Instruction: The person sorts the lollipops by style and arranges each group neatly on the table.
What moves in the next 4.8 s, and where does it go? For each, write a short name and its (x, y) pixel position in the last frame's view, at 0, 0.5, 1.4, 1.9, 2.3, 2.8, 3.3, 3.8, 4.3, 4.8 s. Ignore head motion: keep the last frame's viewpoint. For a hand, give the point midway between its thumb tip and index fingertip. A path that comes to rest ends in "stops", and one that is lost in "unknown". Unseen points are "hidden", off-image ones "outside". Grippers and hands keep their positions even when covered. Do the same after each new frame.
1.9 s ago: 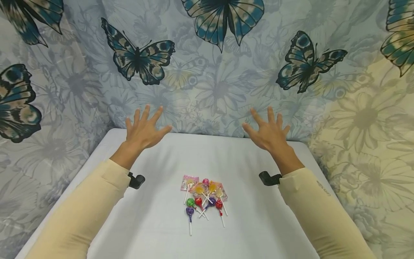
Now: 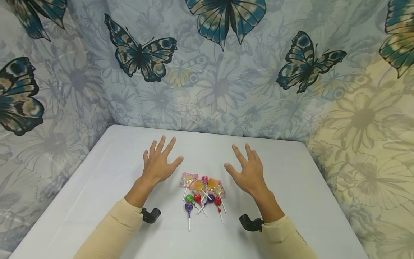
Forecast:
flat lollipop in pink wrapper: (189, 181) (189, 181) (189, 181) (189, 181) (190, 180) (189, 178) (187, 175) (188, 164) (187, 152) (186, 147)

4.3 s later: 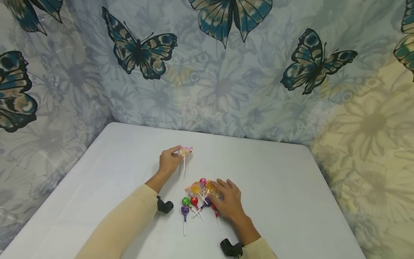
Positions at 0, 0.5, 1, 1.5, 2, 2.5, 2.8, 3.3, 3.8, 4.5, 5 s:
flat lollipop in pink wrapper: (185, 153) (185, 148) (188, 149) (189, 146) (190, 145) stops
flat orange lollipop in clear wrapper: (210, 188) (210, 188) (210, 188) (210, 188) (210, 188) (210, 188) (210, 188) (212, 187) (212, 185) (221, 173) (222, 161)
left hand: (186, 151) (186, 146) (189, 147) (190, 145) (192, 144) stops
right hand: (215, 190) (216, 190) (216, 190) (216, 190) (217, 190) (217, 189) (217, 189) (219, 187) (221, 184) (231, 171) (232, 156)

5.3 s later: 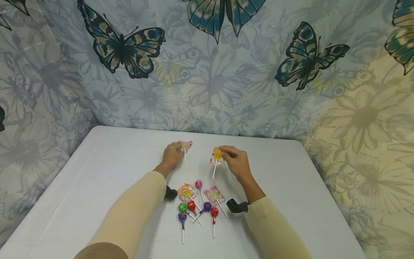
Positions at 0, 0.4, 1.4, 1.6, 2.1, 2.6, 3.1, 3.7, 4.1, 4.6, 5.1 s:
flat orange lollipop in clear wrapper: (217, 156) (213, 152) (204, 150) stops
right hand: (226, 151) (220, 146) (212, 144) (211, 146) (209, 148) (209, 146) (212, 145) (217, 147) (220, 153) (223, 163) (226, 172)

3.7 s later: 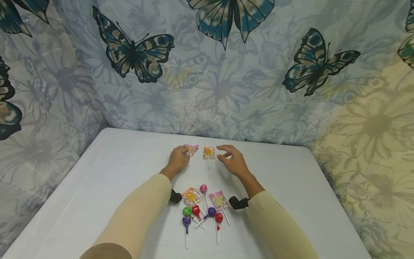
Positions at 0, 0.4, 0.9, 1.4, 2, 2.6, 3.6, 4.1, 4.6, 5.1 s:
flat lollipop in pink wrapper: (219, 200) (219, 200) (219, 200) (219, 200) (219, 200) (219, 198) (220, 198) (223, 192) (229, 181) (235, 163)
right hand: (223, 151) (226, 157) (229, 167) (231, 177) (228, 191) (224, 197) (226, 198) (230, 191) (238, 178) (244, 161)

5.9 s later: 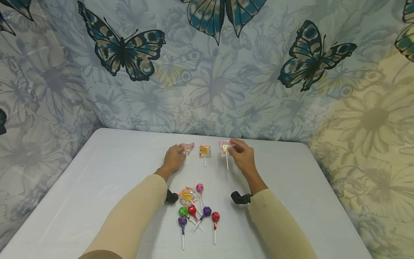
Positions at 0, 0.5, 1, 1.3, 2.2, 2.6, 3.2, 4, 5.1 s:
right hand: (235, 144) (234, 144) (231, 147) (231, 149) (228, 150) (229, 150) (230, 147) (230, 154) (192, 185)

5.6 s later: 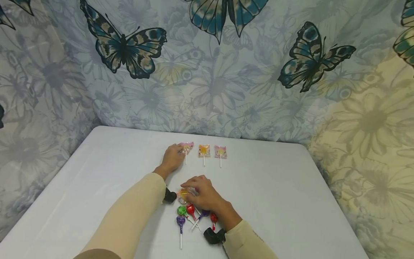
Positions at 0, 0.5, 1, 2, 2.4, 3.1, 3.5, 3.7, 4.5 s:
flat orange lollipop in clear wrapper: (185, 195) (186, 194) (186, 189) (201, 168) (213, 158) (231, 147) (235, 146) (236, 148) (237, 153)
right hand: (188, 193) (189, 195) (191, 187) (208, 165) (220, 155) (239, 145) (243, 144) (244, 145) (245, 150)

